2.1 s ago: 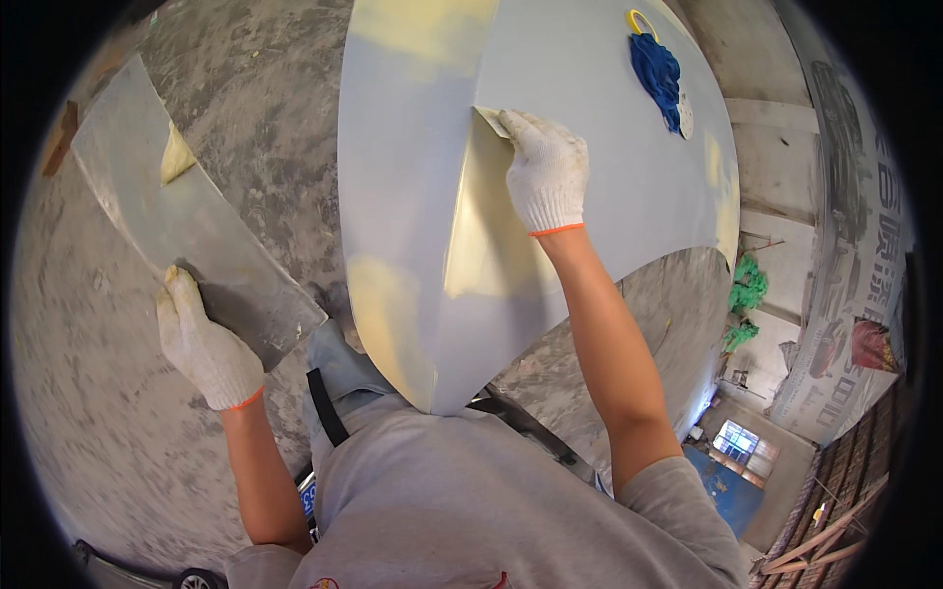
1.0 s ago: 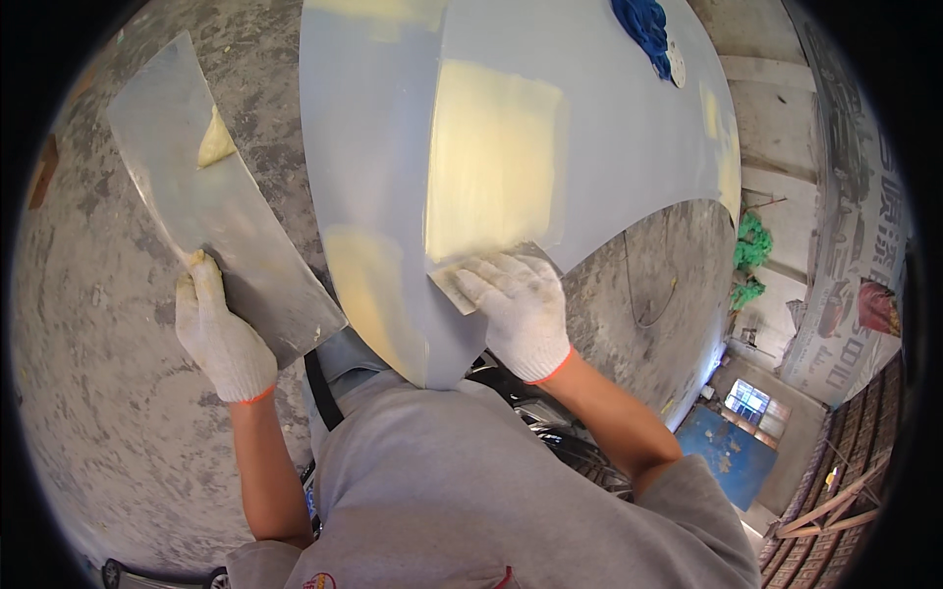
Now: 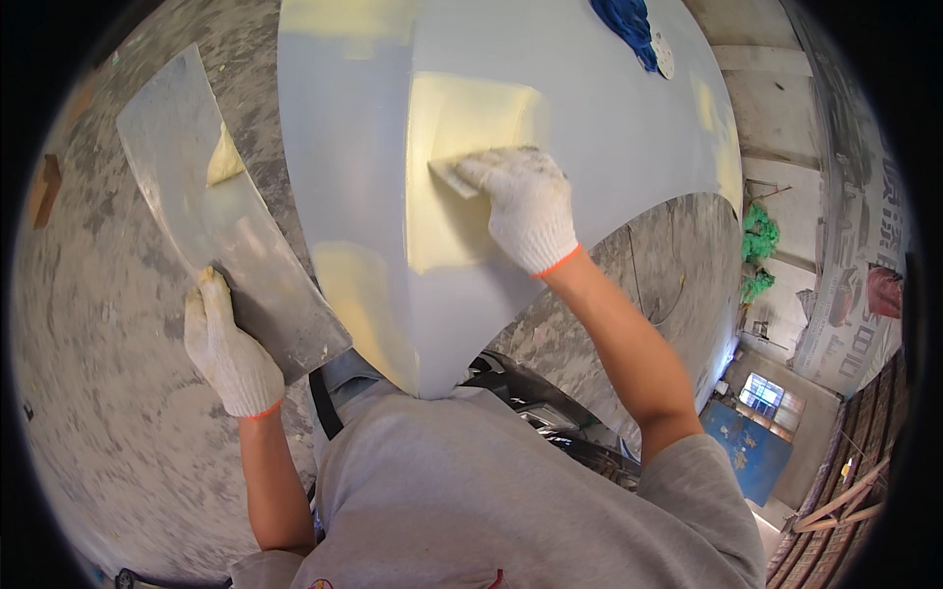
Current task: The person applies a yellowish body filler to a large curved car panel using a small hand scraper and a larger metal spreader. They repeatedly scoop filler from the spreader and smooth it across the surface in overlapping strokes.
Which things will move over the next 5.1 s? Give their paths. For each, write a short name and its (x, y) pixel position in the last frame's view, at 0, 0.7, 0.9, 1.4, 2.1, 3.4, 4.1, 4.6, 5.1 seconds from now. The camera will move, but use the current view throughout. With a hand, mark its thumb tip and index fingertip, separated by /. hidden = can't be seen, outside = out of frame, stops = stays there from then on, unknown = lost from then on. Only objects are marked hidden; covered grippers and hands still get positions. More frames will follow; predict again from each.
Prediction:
large metal spreader plate: (221, 221) (227, 227) (230, 226) (254, 202) (353, 170) (238, 218) (231, 229) (273, 199) (368, 169)
small filler-coated hand scraper: (474, 169) (537, 117) (519, 91) (508, 203) (462, 265) (472, 266) (502, 95) (496, 241) (483, 276)
left hand: (204, 273)/(222, 264) (210, 280)/(226, 272) (211, 282)/(227, 273) (226, 257)/(245, 250) (346, 204)/(361, 215) (217, 240)/(234, 232) (212, 252)/(231, 251) (256, 220)/(274, 223) (348, 190)/(363, 200)
right hand: (494, 187)/(457, 166) (555, 137)/(533, 115) (541, 105)/(523, 87) (518, 223)/(480, 198) (462, 313)/(464, 248) (473, 294)/(448, 263) (533, 116)/(502, 92) (496, 269)/(466, 243) (486, 318)/(478, 270)

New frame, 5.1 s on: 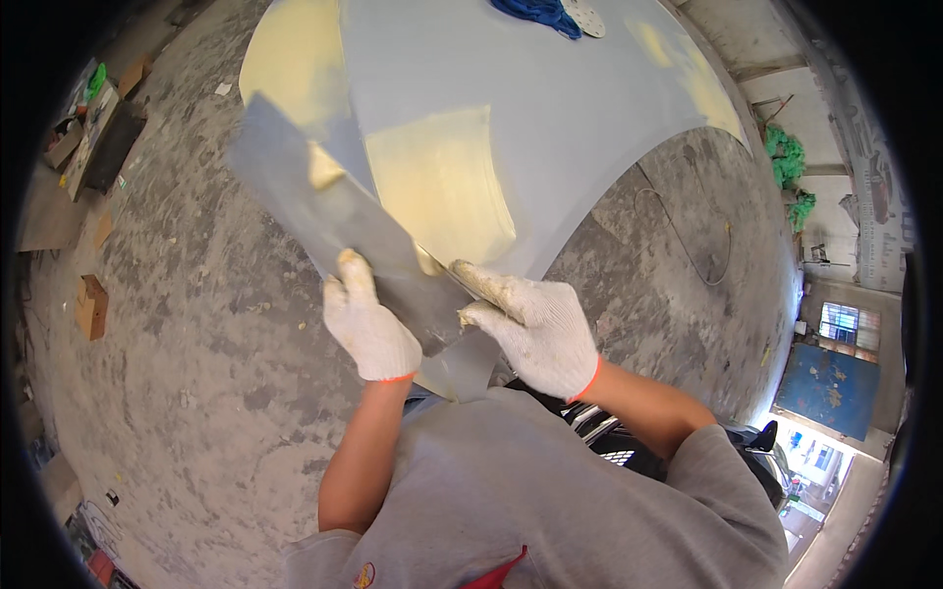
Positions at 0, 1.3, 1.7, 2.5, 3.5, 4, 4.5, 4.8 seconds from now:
large metal spreader plate: (351, 228) (283, 325) (288, 303) (300, 334) (332, 183) (630, 194) (667, 154) (680, 138)
small filler-coated hand scraper: (464, 283) (475, 280) (505, 322) (447, 131) (549, 273) (719, 215) (707, 197) (743, 207)
left hand: (338, 249)/(358, 252) (283, 354)/(296, 343) (276, 336)/(299, 312) (304, 363)/(315, 349) (398, 263)/(357, 244) (610, 277)/(598, 265) (668, 198)/(649, 196) (681, 180)/(667, 189)
right hand: (477, 317)/(459, 279) (492, 302)/(475, 279) (510, 335)/(491, 305) (446, 131)/(430, 118) (572, 258)/(568, 224) (740, 215)/(740, 189) (704, 236)/(702, 219) (744, 227)/(739, 213)

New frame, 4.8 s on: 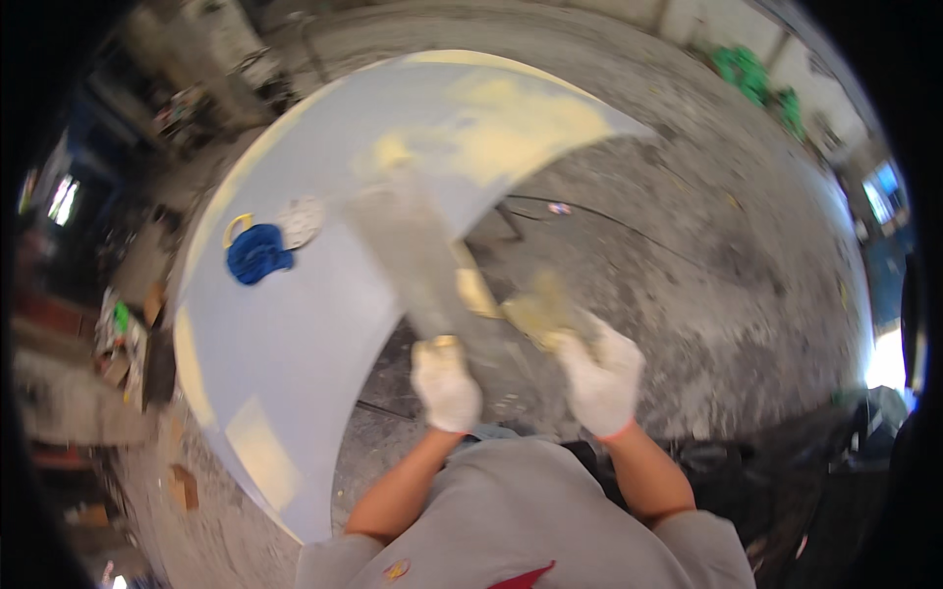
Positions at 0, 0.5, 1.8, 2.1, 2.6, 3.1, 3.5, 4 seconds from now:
large metal spreader plate: (427, 277) (509, 156) (558, 90) (568, 90) (570, 148) (664, 143) (685, 129) (675, 127)
small filler-coated hand scraper: (545, 309) (592, 196) (678, 132) (661, 82) (562, 93) (547, 112) (558, 97) (526, 89)
left hand: (443, 336)/(448, 348) (506, 185)/(506, 208) (567, 88)/(555, 107) (584, 93)/(582, 109) (591, 137)/(585, 169) (672, 129)/(669, 156) (689, 118)/(686, 141) (684, 118)/(679, 136)
right hand: (552, 346)/(545, 321) (594, 218)/(602, 234) (683, 123)/(675, 124) (666, 83)/(661, 88) (559, 87)/(557, 92) (541, 106)/(538, 111) (549, 90)/(545, 98) (534, 89)/(523, 88)

